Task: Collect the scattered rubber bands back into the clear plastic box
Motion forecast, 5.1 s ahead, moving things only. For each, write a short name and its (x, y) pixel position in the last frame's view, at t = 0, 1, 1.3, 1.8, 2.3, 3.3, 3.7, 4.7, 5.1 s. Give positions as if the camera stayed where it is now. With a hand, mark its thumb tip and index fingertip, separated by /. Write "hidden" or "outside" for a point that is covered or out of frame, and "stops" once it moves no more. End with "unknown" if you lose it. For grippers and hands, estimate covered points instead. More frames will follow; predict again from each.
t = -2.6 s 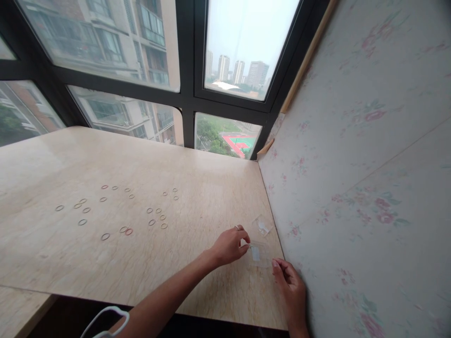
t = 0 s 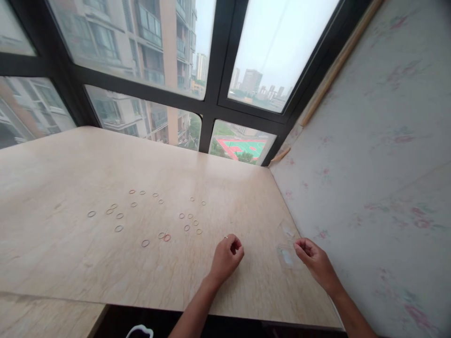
green rubber band: (203, 203) (203, 203) (204, 205) (206, 208) (257, 234) (285, 248) (284, 248) hidden hidden
left hand: (239, 248)/(239, 250) (218, 222)/(219, 219) (202, 204)/(202, 207) (203, 207)/(204, 209) (257, 235)/(256, 236) (283, 251)/(282, 248) (280, 249)/(282, 245) (204, 255)/(209, 256) (190, 263)/(190, 268)
right hand: (294, 244)/(294, 248) (270, 281)/(266, 279) unknown

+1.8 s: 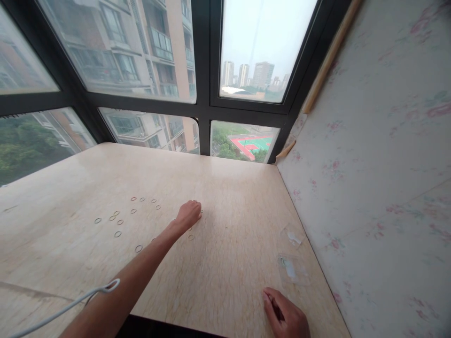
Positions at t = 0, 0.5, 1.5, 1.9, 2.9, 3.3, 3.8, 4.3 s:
green rubber band: (202, 212) (252, 242) (286, 258) (284, 260) hidden hidden hidden hidden
green rubber band: (118, 234) (118, 234) (118, 234) (118, 234) (118, 234) (118, 234) (119, 239) (140, 237)
left hand: (197, 212)/(198, 214) (250, 243)/(250, 244) (282, 263)/(282, 258) (279, 260)/(281, 256) (185, 265)/(192, 266) (170, 273)/(171, 278) (168, 261)/(175, 269) (174, 263)/(177, 269)
right hand: (266, 299)/(263, 294) (270, 299)/(264, 297) (273, 300)/(265, 299) (273, 298)/(266, 296) (232, 276)/(231, 267) (136, 236)/(136, 233) (121, 240)/(124, 237) (143, 239)/(143, 238)

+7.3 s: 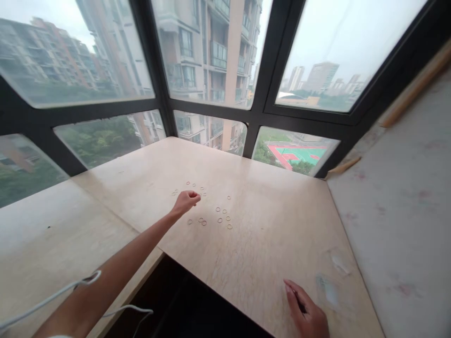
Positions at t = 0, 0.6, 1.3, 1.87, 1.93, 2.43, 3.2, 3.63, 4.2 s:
green rubber band: (199, 197) (334, 284) (333, 288) hidden hidden hidden hidden hidden hidden
green rubber band: (195, 185) (195, 185) (195, 185) (195, 185) (195, 185) (195, 185) (203, 195) (231, 207) (350, 294)
left hand: (197, 196)/(197, 199) (329, 280)/(331, 286) (290, 256)/(293, 260) (255, 243)/(259, 244) (255, 243)/(258, 245) (256, 243)/(251, 254) (257, 247)/(255, 251) (255, 246)/(258, 249) (258, 244)/(260, 246)
right hand: (290, 297)/(287, 289) (302, 295)/(296, 305) (300, 298)/(290, 287) (271, 262)/(269, 257) (260, 250)/(258, 245) (198, 192)/(199, 187) (201, 197)/(205, 195) (231, 207)/(233, 208) (351, 291)/(354, 300)

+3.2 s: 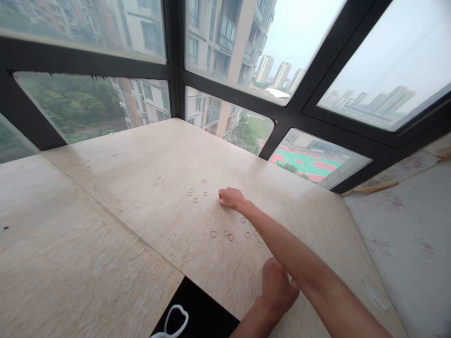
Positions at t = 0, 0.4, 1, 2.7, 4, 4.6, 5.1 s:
green rubber band: (219, 198) (266, 221) (409, 337) hidden hidden hidden hidden
green rubber band: (259, 244) (259, 244) (259, 244) (262, 243) (390, 330) hidden hidden
left hand: (296, 272)/(294, 278) (293, 270)/(295, 273) (298, 269)/(297, 270) (262, 242)/(258, 246) (351, 303)/(348, 301) (307, 289)/(307, 294) (305, 299)/(305, 303)
right hand: (218, 200)/(222, 198) (267, 222)/(268, 223) (414, 336)/outside unknown

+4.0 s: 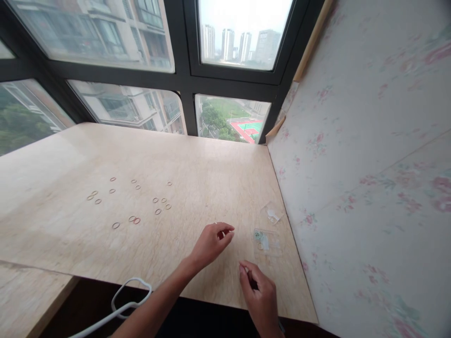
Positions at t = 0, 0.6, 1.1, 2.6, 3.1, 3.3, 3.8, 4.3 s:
yellow rubber band: (163, 200) (163, 200) (163, 200) (163, 200) (163, 200) (163, 200) (180, 212) (228, 234)
left hand: (232, 233)/(235, 232) (196, 238)/(198, 242) (196, 247)/(194, 250) (199, 241)/(203, 243) (197, 246)/(200, 247) (197, 245)/(195, 251) (198, 245)/(204, 244) (198, 242)/(203, 244)
right hand: (243, 270)/(239, 265) (214, 244)/(216, 242) (169, 209)/(167, 207) (218, 249)/(219, 250) (166, 213)/(166, 212) (164, 206)/(161, 201) (181, 213)/(180, 213) (223, 233)/(230, 235)

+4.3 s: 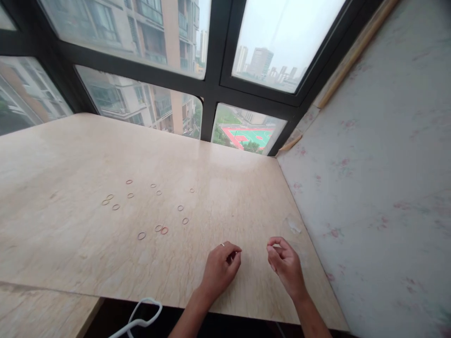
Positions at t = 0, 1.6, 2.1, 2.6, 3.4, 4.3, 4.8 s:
yellow rubber band: (106, 202) hidden (103, 211) (161, 216) (296, 257) hidden hidden
left hand: (238, 254)/(241, 256) (104, 201)/(105, 202) (99, 216)/(98, 215) (159, 220)/(156, 222) (284, 248)/(282, 247) (208, 265)/(211, 269) (211, 274)/(207, 280)

